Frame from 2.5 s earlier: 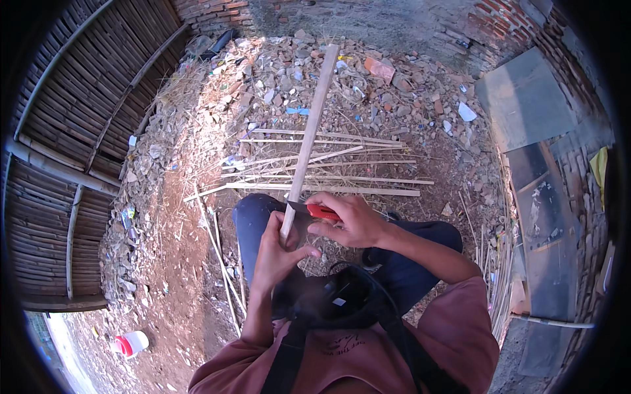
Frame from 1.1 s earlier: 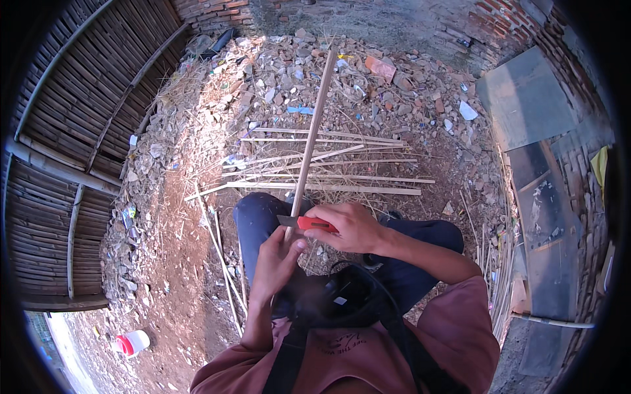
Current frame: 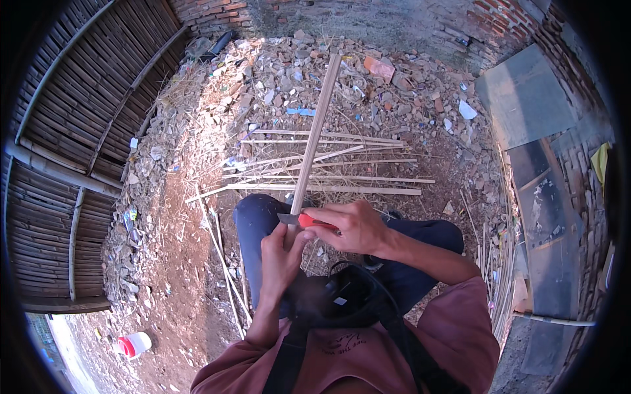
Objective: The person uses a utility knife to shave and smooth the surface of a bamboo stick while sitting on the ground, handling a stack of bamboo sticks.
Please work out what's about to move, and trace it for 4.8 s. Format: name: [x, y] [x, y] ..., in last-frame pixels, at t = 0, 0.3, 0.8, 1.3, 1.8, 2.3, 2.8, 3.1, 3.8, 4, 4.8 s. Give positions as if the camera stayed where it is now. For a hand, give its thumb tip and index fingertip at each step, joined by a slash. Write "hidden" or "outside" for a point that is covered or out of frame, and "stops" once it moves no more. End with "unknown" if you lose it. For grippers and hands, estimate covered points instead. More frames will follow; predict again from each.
long flat bamboo stick: [312, 148] [311, 147] [313, 147] [315, 148] [311, 149] [292, 144] [260, 139] [261, 139] [307, 146] [314, 147] [315, 147]
red utility knife: [314, 223] [315, 219] [319, 213] [316, 219] [322, 221] [322, 217] [301, 211] [304, 213] [320, 218] stops
left hand: [311, 231]/[301, 227] [311, 226]/[301, 229] [310, 222]/[303, 227] [312, 229]/[305, 219] [304, 216]/[307, 221] [288, 210]/[294, 218] [264, 208]/[271, 220] [264, 208]/[270, 221] [304, 217]/[303, 216] [314, 226]/[307, 218] [319, 227]/[309, 215]
right hand: [312, 231]/[306, 213] [313, 229]/[306, 210] [316, 222]/[311, 201] [316, 226]/[308, 210] [316, 230]/[308, 212] [375, 142]/[333, 162] [347, 227]/[337, 181] [341, 224]/[339, 199] [316, 231]/[314, 209] [316, 227]/[316, 210] [320, 224]/[318, 208]

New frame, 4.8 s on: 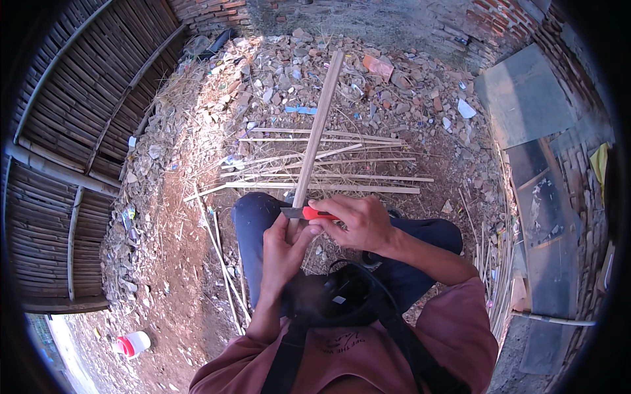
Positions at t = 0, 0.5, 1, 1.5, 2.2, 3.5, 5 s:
long flat bamboo stick: [313, 146] [314, 145] [316, 146] [327, 171] [318, 148] [323, 149] [328, 145]
red utility knife: [318, 214] [319, 212] [321, 207] [401, 117] [322, 210] [332, 194] [336, 188]
left hand: [317, 226]/[307, 214] [315, 221]/[306, 221] [317, 217]/[308, 225] [308, 226]/[305, 239] [311, 219]/[307, 217] [321, 216]/[315, 208] [323, 204]/[318, 192]
right hand: [318, 223]/[316, 207] [319, 221]/[316, 206] [320, 216]/[320, 202] [388, 125]/[393, 116] [318, 219]/[321, 205] [328, 202]/[331, 189] [329, 196]/[334, 184]

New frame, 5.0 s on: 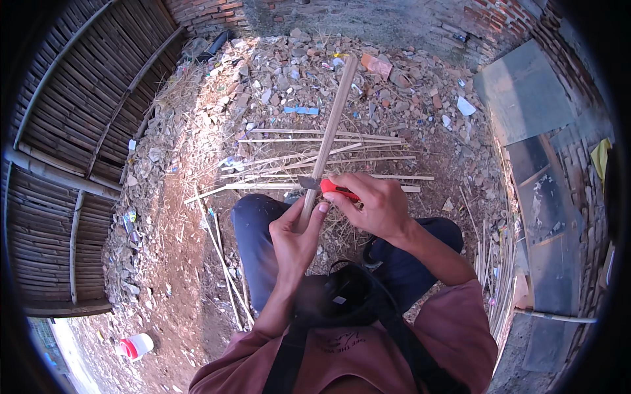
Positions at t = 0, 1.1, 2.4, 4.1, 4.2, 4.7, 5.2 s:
long flat bamboo stick: [325, 146] [333, 153] [318, 168] [339, 143] [343, 148] [358, 152] [359, 157]
red utility knife: [334, 189] [348, 173] [351, 159] [342, 187] [341, 189] [341, 184] [342, 180]
left hand: [322, 205]/[316, 192] [315, 214]/[314, 202] [308, 239]/[311, 237] [349, 234]/[315, 219] [349, 231]/[317, 220] [347, 231]/[324, 222] [348, 229]/[325, 221]
right hand: [327, 197]/[332, 184] [348, 170]/[355, 157] [344, 168]/[341, 161] [353, 159]/[331, 168] [352, 159]/[327, 167] [347, 163]/[323, 168] [347, 168]/[320, 167]

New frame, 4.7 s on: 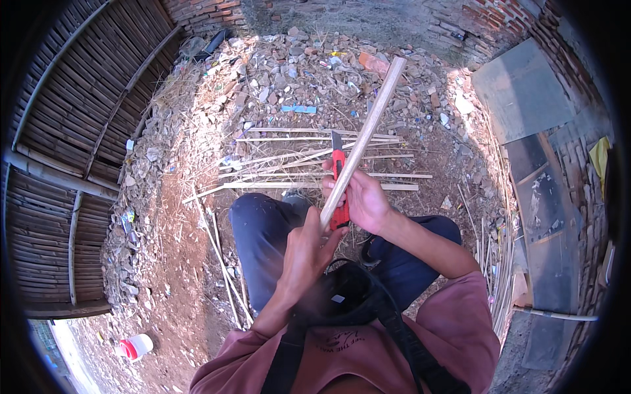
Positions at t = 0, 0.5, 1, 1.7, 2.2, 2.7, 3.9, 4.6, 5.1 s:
long flat bamboo stick: [357, 151] [358, 155] [327, 137] [306, 138] stops
red utility knife: [339, 182] [340, 179] [359, 168] [326, 205] [325, 203] [323, 202] [325, 196] stops
left hand: [345, 230]/[322, 221] [346, 228]/[324, 219] [310, 209]/[312, 216] [312, 215]/[304, 205] [309, 212]/[303, 209] [307, 207]/[299, 208] [309, 199]/[294, 211] [314, 198]/[306, 199] [313, 195]/[305, 199]
right hand: [346, 162]/[321, 167] [345, 166]/[319, 165] [366, 153]/[335, 152] [327, 215]/[313, 199] [330, 210]/[314, 196] [331, 211]/[313, 195] [326, 204]/[323, 186] [327, 203]/[334, 189] [327, 201]/[333, 194]

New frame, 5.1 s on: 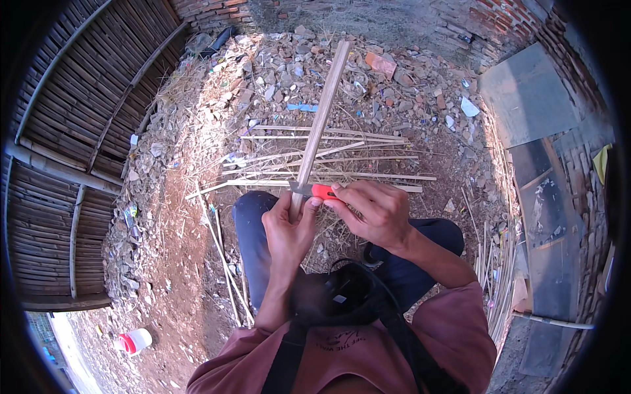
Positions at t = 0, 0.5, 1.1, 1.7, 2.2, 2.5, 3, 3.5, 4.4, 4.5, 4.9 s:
long flat bamboo stick: [315, 137] [331, 153] [315, 137] [320, 138] [319, 138] [319, 138] [322, 140] [329, 148] [331, 166] [328, 167] [325, 187]
red utility knife: [331, 193] [392, 129] [333, 198] [334, 199] [335, 198] [333, 200] [335, 197] [358, 163] [377, 146] [373, 146] [438, 101]
left hand: [317, 195]/[309, 199] [328, 205]/[310, 224] [321, 203]/[310, 201] [323, 202]/[313, 203] [325, 202]/[310, 205] [322, 202]/[309, 206] [323, 200]/[312, 201] [328, 207]/[312, 216] [314, 217]/[305, 230] [313, 219]/[303, 233] [308, 237]/[299, 249]
right hand: [331, 202]/[338, 195] [382, 139]/[392, 131] [332, 207]/[339, 197] [333, 209]/[340, 197] [333, 209]/[340, 197] [332, 211]/[339, 200] [335, 208]/[342, 196] [355, 173]/[362, 160] [367, 158]/[375, 148] [369, 154]/[377, 144] [432, 102]/[435, 102]

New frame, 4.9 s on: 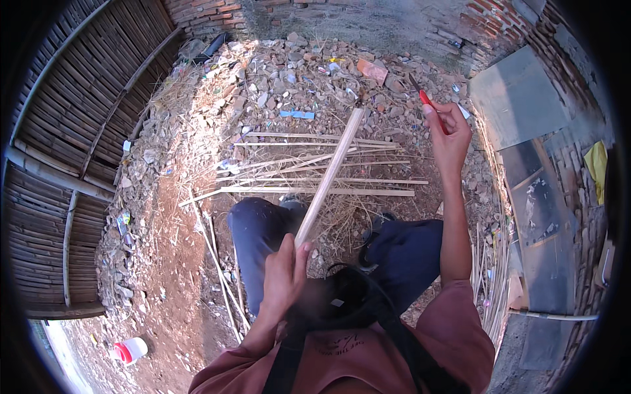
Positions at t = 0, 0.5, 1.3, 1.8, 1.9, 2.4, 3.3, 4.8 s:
long flat bamboo stick: [321, 192] [317, 161] [321, 153] [320, 151] [319, 151] [319, 149] [317, 166] [332, 193]
red utility knife: [430, 106] [329, 203] [320, 221] [319, 218] [320, 216] [324, 210] [348, 173] [381, 144]
left hand: [306, 242]/[297, 253] [314, 227]/[303, 227] [319, 230]/[320, 227] [316, 224]/[315, 227] [317, 223]/[312, 227] [319, 216]/[315, 221] [315, 225]/[303, 229] [307, 219]/[317, 246]
right hand: [424, 108]/[427, 108] [329, 210]/[336, 195] [321, 228]/[324, 218] [323, 225]/[321, 212] [323, 224]/[321, 210] [326, 219]/[326, 206] [349, 181]/[355, 170] [358, 154]/[347, 150]

